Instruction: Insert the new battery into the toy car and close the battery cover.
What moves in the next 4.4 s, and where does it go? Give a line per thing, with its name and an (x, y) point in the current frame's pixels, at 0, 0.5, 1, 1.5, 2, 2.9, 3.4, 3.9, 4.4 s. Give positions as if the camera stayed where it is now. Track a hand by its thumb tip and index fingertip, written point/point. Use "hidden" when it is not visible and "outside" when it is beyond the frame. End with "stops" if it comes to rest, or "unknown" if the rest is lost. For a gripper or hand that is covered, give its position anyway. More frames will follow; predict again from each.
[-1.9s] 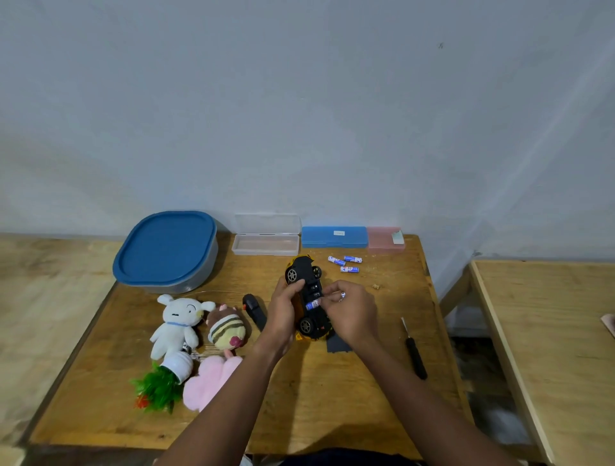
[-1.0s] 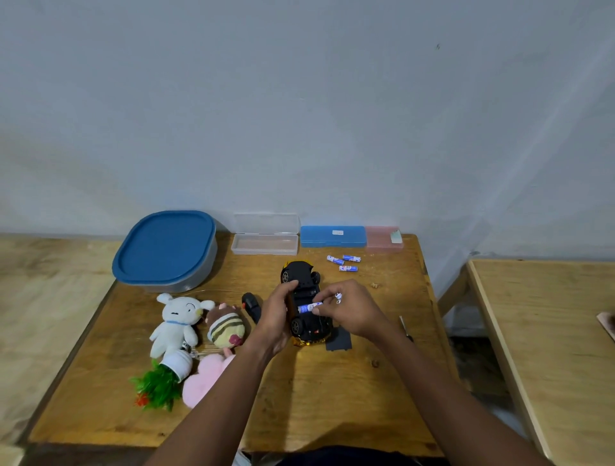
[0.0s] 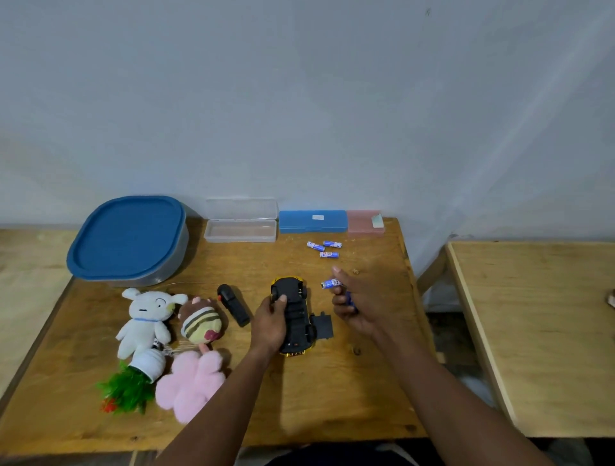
black and yellow toy car: (292, 315) (285, 302) stops
bunch of blue and white batteries: (340, 290) (366, 274) (369, 246) (372, 223) (375, 203) (360, 227) (361, 220) stops
left hand: (283, 295)/(286, 300) (304, 272)/(290, 257) (357, 232)/(341, 214) (358, 227)/(341, 217) (353, 231)/(349, 231) (355, 238)/(352, 237) (356, 233)/(349, 234) (351, 227)/(350, 225) (313, 248)/(308, 236)
right hand: (331, 270)/(339, 281) (351, 248)/(353, 260) (368, 232)/(374, 231) (369, 230)/(368, 226) (370, 200)/(366, 197) (362, 244)/(357, 226) (377, 216)/(378, 212) (369, 226)/(365, 221) (348, 239)/(347, 231)

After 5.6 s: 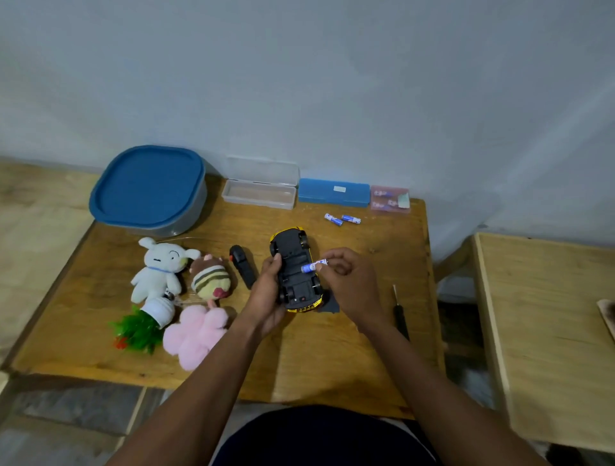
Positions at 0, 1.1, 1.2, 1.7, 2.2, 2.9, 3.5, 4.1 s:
black and yellow toy car: (296, 270) (301, 243) (301, 242) (297, 237) (292, 243) (286, 235) (286, 223) (295, 239)
blue and white AA battery: (313, 266) (307, 249) (308, 248) (303, 242) (297, 248) (290, 237) (288, 224) (300, 246)
blue and white AA battery: (333, 219) (333, 219) (333, 219) (333, 219) (333, 219) (334, 219) (325, 231) (307, 232)
left hand: (281, 257)/(291, 258) (281, 231)/(306, 229) (280, 230)/(306, 228) (278, 225)/(302, 223) (275, 229)/(297, 228) (268, 224)/(280, 218) (267, 211)/(280, 210) (280, 226)/(304, 225)
right hand: (318, 266)/(321, 259) (311, 246)/(314, 237) (312, 244)/(315, 235) (309, 238)/(314, 225) (310, 244)/(312, 235) (319, 207)/(314, 212) (321, 222)/(321, 221) (308, 235)/(306, 222)

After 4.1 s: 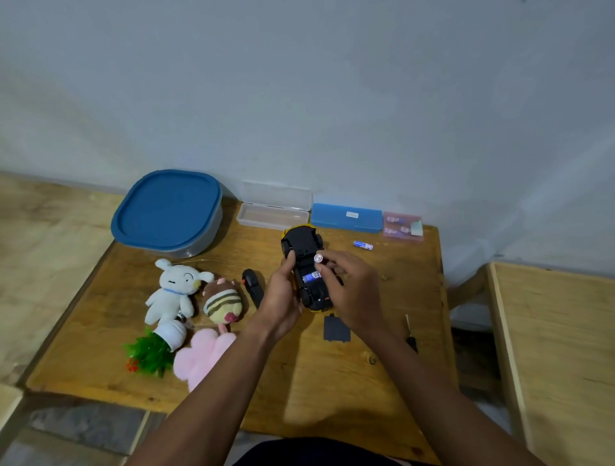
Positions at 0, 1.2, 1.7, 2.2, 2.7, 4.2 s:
black and yellow toy car: (307, 267) (316, 267) (313, 265) (315, 261) (314, 261) (325, 267)
blue and white AA battery: (312, 276) (329, 274) (324, 270) (318, 267) (315, 267) (328, 275)
blue and white AA battery: (363, 245) (363, 245) (363, 245) (361, 242) (360, 248) (326, 258)
left hand: (293, 255)/(317, 254) (306, 257)/(314, 251) (301, 254)/(313, 252) (300, 248)/(320, 252) (297, 247)/(319, 249) (310, 250)/(337, 251)
right hand: (321, 265)/(319, 252) (314, 271)/(349, 245) (308, 266)/(342, 243) (359, 245)/(363, 233) (368, 255)/(360, 244) (332, 255)/(338, 247)

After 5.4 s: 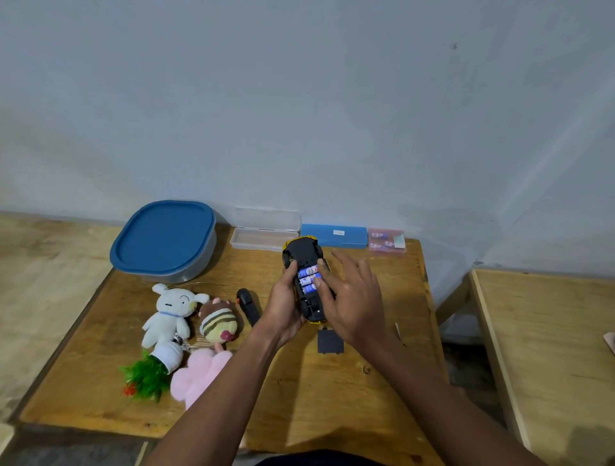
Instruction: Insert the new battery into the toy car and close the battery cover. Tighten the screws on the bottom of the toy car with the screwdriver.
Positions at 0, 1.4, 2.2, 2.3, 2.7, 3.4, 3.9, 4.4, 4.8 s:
black and yellow toy car: (307, 279) (301, 332) (311, 318) (312, 318) (315, 317) (344, 345) (353, 346) stops
black battery cover: (331, 341) (333, 318) (312, 311) (312, 313) (314, 315) (343, 344) (353, 345) stops
blue and white AA battery: (310, 287) (302, 339) (310, 328) (310, 329) hidden hidden hidden hidden hidden
blue and white AA battery: (309, 280) (302, 331) hidden hidden hidden hidden hidden hidden hidden
blue and white AA battery: (308, 272) (303, 323) hidden hidden hidden hidden hidden hidden hidden
left hand: (296, 264)/(321, 265) (301, 318)/(309, 316) (300, 293)/(322, 298) (300, 292)/(322, 296) (306, 294)/(327, 298) (342, 324)/(343, 321) (355, 326)/(354, 323) stops
right hand: (321, 278)/(321, 263) (343, 318)/(338, 313) (326, 301)/(317, 291) (325, 302)/(317, 293) (326, 304)/(317, 295) (357, 334)/(377, 318) (394, 346)/(397, 341) (396, 343)/(394, 348) (373, 328)/(372, 326)

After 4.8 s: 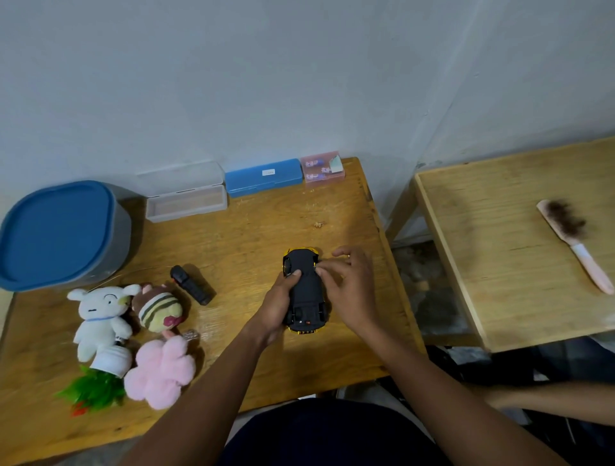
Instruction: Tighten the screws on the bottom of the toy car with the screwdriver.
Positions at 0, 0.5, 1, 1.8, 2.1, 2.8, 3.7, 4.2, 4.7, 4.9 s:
black and yellow toy car: (305, 290) (304, 291) (304, 291) (305, 292) (306, 292) (305, 292) (264, 278) (241, 276) stops
black battery cover: (306, 289) (305, 290) (305, 290) (306, 291) (306, 291) (305, 292) (265, 276) (243, 274) stops
black-handled screwdriver: (349, 268) (349, 268) (349, 268) (349, 268) (349, 268) (349, 268) (297, 262) (264, 263) stops
left hand: (301, 271)/(305, 268) (300, 271)/(305, 270) (300, 270)/(305, 269) (300, 272)/(305, 267) (300, 272)/(305, 267) (299, 272)/(303, 267) (257, 260)/(261, 253) (232, 258)/(234, 248) stops
right hand: (321, 268)/(320, 266) (313, 271)/(312, 269) (313, 273)/(311, 270) (308, 268)/(309, 263) (307, 269)/(308, 263) (310, 271)/(311, 262) (298, 263)/(287, 255) (259, 260)/(255, 247) stops

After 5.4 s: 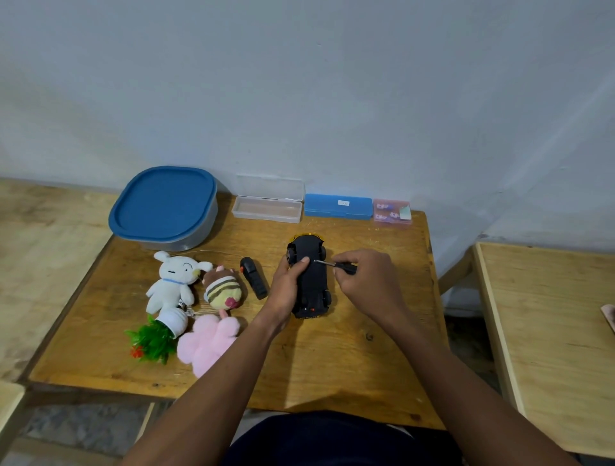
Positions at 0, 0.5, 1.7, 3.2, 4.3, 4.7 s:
black and yellow toy car: (309, 276) (310, 273) (309, 268) (308, 269) (309, 263) (307, 253)
black battery cover: (311, 276) (313, 274) (312, 268) (311, 269) (313, 264) (311, 254)
black-handled screwdriver: (344, 266) (344, 263) (345, 253) (346, 250) (346, 251) (345, 243)
left hand: (307, 257)/(310, 250) (309, 256)/(310, 247) (307, 249)/(308, 242) (306, 250)/(307, 244) (307, 244)/(308, 237) (306, 234)/(307, 224)
right hand: (336, 266)/(331, 256) (337, 263)/(328, 252) (334, 252)/(339, 244) (335, 246)/(349, 255) (341, 256)/(341, 245) (333, 235)/(352, 260)

